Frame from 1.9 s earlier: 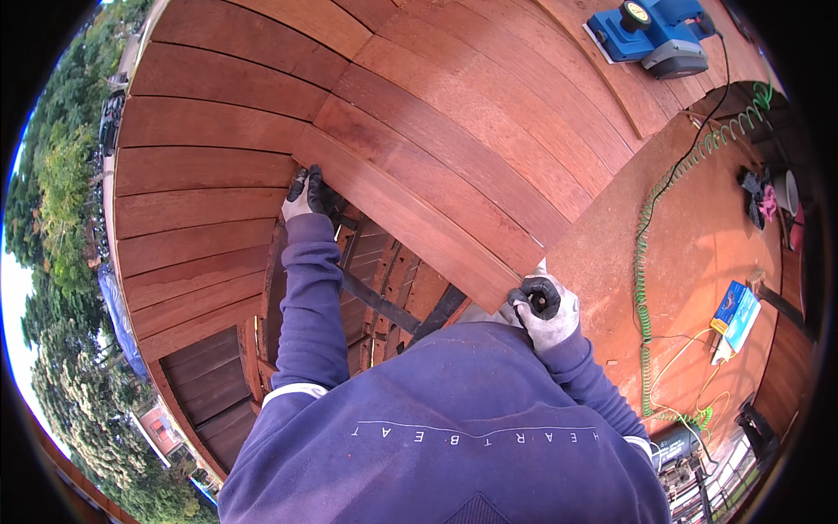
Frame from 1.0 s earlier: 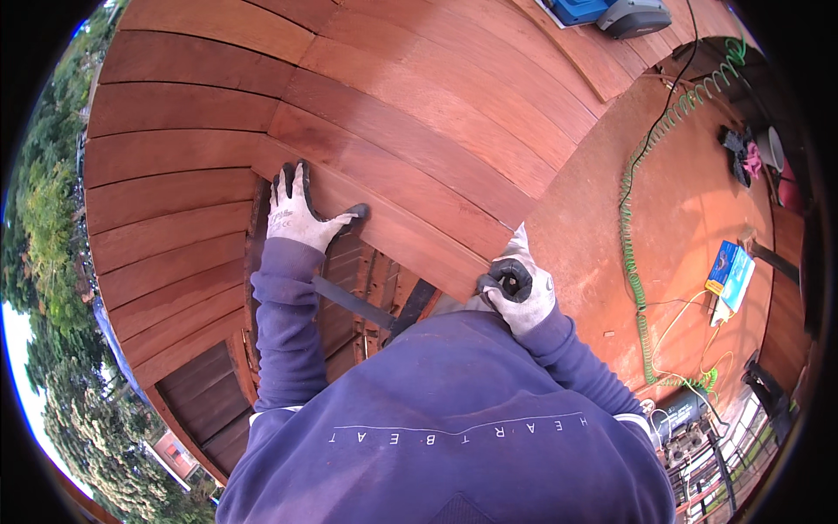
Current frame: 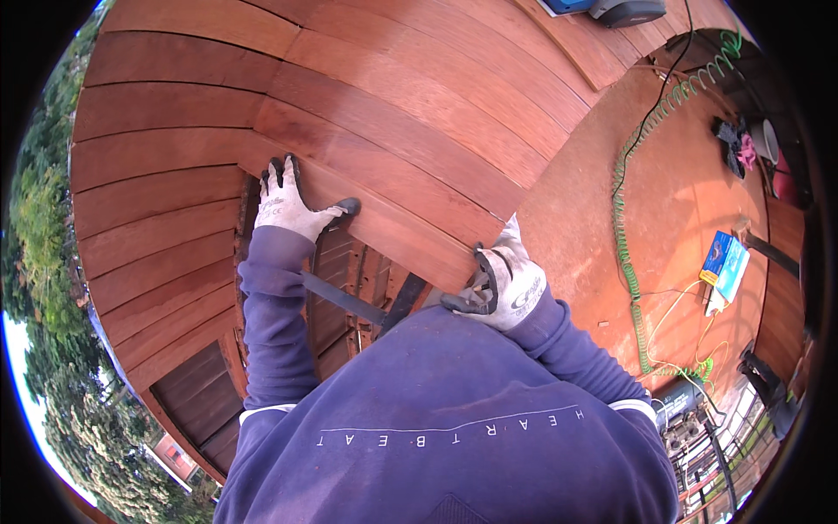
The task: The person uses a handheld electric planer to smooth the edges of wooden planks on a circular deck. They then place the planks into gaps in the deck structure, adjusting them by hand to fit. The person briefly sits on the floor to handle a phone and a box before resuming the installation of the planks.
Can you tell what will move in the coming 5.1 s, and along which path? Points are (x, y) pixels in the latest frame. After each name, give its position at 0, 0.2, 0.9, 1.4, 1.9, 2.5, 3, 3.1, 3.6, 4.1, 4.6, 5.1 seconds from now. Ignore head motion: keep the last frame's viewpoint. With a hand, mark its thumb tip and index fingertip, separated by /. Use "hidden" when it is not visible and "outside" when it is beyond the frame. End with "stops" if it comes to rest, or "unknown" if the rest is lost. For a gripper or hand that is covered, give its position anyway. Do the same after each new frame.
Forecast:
reddish-brown wooden plank: (354, 207) (355, 207) (355, 210) (354, 206) (355, 204) (370, 200) (357, 196) (358, 206) (360, 194) (356, 199) stops
dark pencil: hidden hidden hidden hidden hidden (510, 176) (274, 99) (267, 114) (277, 107) (264, 123) (276, 131) (295, 145)
right hand: (456, 307)/(485, 246) (454, 305)/(483, 246) (462, 306)/(484, 244) (464, 302)/(484, 244) (461, 301)/(483, 243) (501, 144)/(473, 134) (272, 96)/(265, 103) (268, 104)/(263, 108) (280, 107)/(288, 102) (265, 117)/(272, 113) (274, 123)/(284, 117) (296, 132)/(303, 129)

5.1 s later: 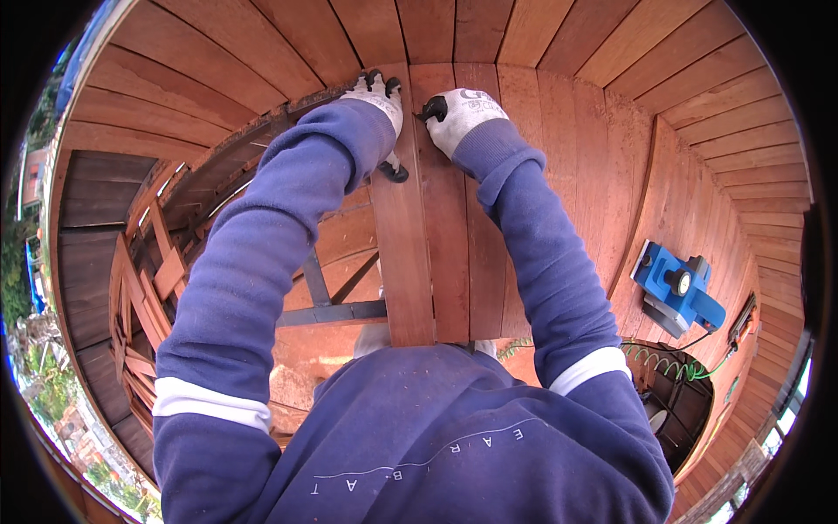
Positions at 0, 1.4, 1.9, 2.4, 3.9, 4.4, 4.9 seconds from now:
dark pencil: (422, 115) (430, 184) (435, 222) (435, 271) (437, 316) (437, 322) (433, 256)
left hand: (395, 176)/(394, 78) (399, 167)/(399, 74) (396, 167)/(394, 74) (390, 167)/(386, 73) (384, 155)/(390, 69) (385, 157)/(392, 69) (390, 160)/(392, 70)
right hand: (437, 113)/(440, 113) (443, 195)/(443, 186) (445, 237)/(446, 224) (446, 284)/(446, 267) (437, 341)/(442, 323) (436, 351)/(444, 332) (432, 281)/(437, 264)

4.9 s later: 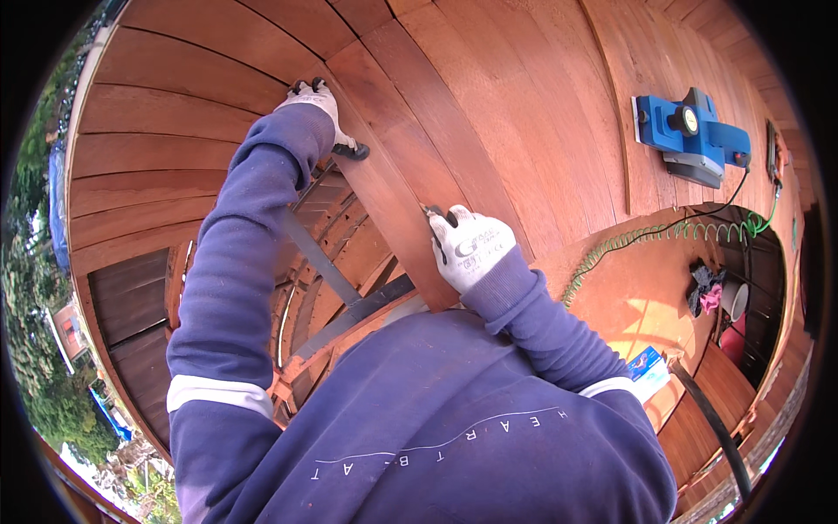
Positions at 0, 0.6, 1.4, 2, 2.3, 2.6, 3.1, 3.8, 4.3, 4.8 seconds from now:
reddish-brown wooden plank: (381, 191) (393, 189) (386, 179) (385, 176) (385, 173) (383, 175) (380, 176) (384, 176) (322, 230) (308, 213)
dark pencil: (431, 214) (476, 187) (533, 156) (521, 156) (523, 153) (523, 151) (522, 149) (521, 145) (545, 118) (564, 95)
left hand: (353, 153)/(312, 80) (352, 141)/(324, 77) (350, 147)/(315, 132) (372, 182)/(369, 180) (362, 179)/(361, 180) (352, 176)/(358, 175) (357, 179)/(353, 175) (359, 176)/(360, 175) (297, 243)/(300, 238) (272, 254)/(263, 241)
right hand: (441, 237)/(438, 220) (342, 74)/(340, 66) (550, 173)/(542, 146) (541, 172)/(530, 145) (545, 171)/(531, 145) (545, 169)/(533, 145) (544, 167)/(532, 142) (536, 159)/(528, 136) (553, 130)/(548, 110) (497, 216)/(491, 129)

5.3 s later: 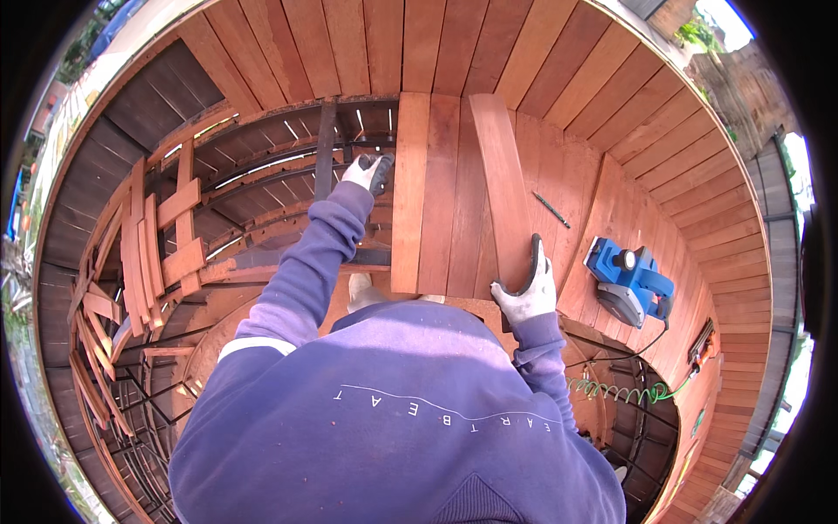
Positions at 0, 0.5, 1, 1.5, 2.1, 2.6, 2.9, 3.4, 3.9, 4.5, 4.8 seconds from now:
reddish-brown wooden plank: (507, 194) (505, 201) (515, 260) stops
light orange wooden plank: (410, 191) (394, 185) (349, 179) (344, 256) (415, 346) (394, 375) (404, 398) (363, 370) (378, 396) (400, 375) (426, 386)
blue electric planer: (628, 280) (628, 280) (628, 280) (629, 278) (623, 270) (647, 306) (645, 340) (546, 372) (503, 389) (497, 384) (497, 374)
left hand: (386, 156)/(385, 163) (393, 167)/(386, 171) (343, 177)/(349, 167) (341, 261)/(349, 240) (391, 319)/(386, 288) (361, 349)/(357, 319) (370, 355)/(385, 324) (322, 318)/(331, 279) (355, 328)/(363, 295) (379, 320)/(380, 280) (415, 342)/(418, 312)
right hand: (498, 285)/(543, 236) (500, 272)/(531, 238) (610, 299)/(636, 287) (638, 310)/(675, 299) (644, 276)/(645, 250) (680, 317)/(682, 299) (690, 393)/(697, 359) (599, 418)/(613, 386) (565, 423)/(570, 390) (543, 417)/(547, 380) (544, 408)/(546, 368)

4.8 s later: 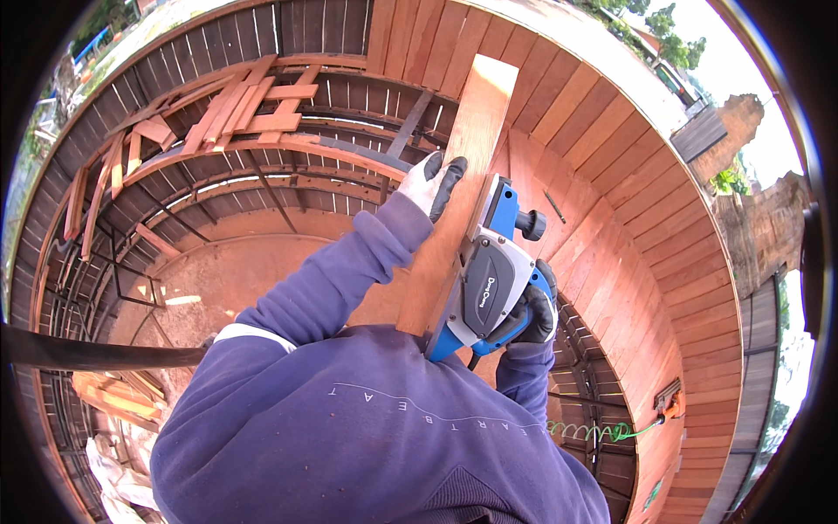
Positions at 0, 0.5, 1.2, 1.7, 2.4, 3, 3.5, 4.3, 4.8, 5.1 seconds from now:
light orange wooden plank: (460, 194) (466, 196) (480, 193) (483, 192) (500, 206) (505, 211) (458, 146) (481, 162) (484, 175) (486, 179)
blue electric planer: (492, 280) (497, 271) (515, 253) (528, 236) (579, 189) (610, 158) (576, 212) (516, 257) (527, 239) (537, 227)
left hand: (463, 162)/(464, 164) (469, 171)/(468, 171) (467, 188)/(473, 182) (463, 192)/(469, 189) (477, 214)/(483, 205) (485, 224)/(489, 213) (461, 109)/(461, 114) (479, 122)/(481, 131) (474, 161)/(475, 153) (457, 174)/(460, 164)
right hand: (536, 294)/(539, 263) (541, 286)/(543, 254) (559, 268)/(561, 237) (573, 254)/(574, 223) (623, 213)/(624, 185) (654, 184)/(652, 155) (627, 245)/(627, 210) (566, 276)/(569, 241) (576, 254)/(576, 223) (587, 247)/(584, 210)

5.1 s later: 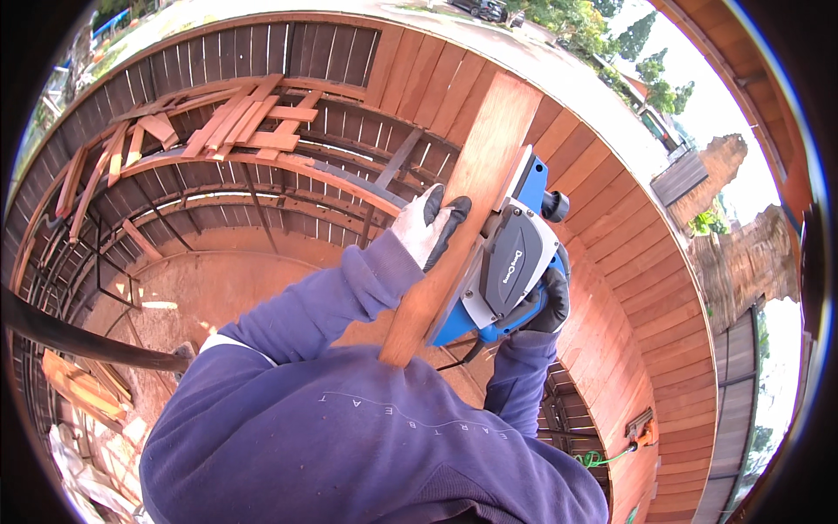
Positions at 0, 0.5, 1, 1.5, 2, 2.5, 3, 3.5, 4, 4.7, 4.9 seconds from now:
light orange wooden plank: (467, 214) (473, 227) (481, 233) (443, 223) (413, 209) (420, 201) (434, 209) stops
blue electric planer: (511, 258) (538, 233) (573, 196) (593, 182) (553, 332) (476, 442) (445, 452) (411, 460) (402, 458) (409, 443) (404, 442)
left hand: (442, 207)/(445, 198) (458, 226)/(465, 217) (466, 236)/(469, 233) (450, 196)/(453, 200) (420, 164)/(424, 170) (431, 162)/(430, 171) (446, 181)/(438, 188) (449, 186)/(440, 197) (453, 188)/(442, 194) (439, 183)/(435, 194) (446, 183)/(438, 193)
right hand: (555, 276)/(554, 244) (581, 251)/(580, 221) (613, 220)/(611, 193) (645, 214)/(640, 192) (586, 337)/(595, 325) (501, 437)/(508, 435) (446, 459)/(454, 457) (409, 467)/(418, 467) (395, 466)/(403, 467) (399, 451)/(414, 454) (391, 450)/(406, 453)

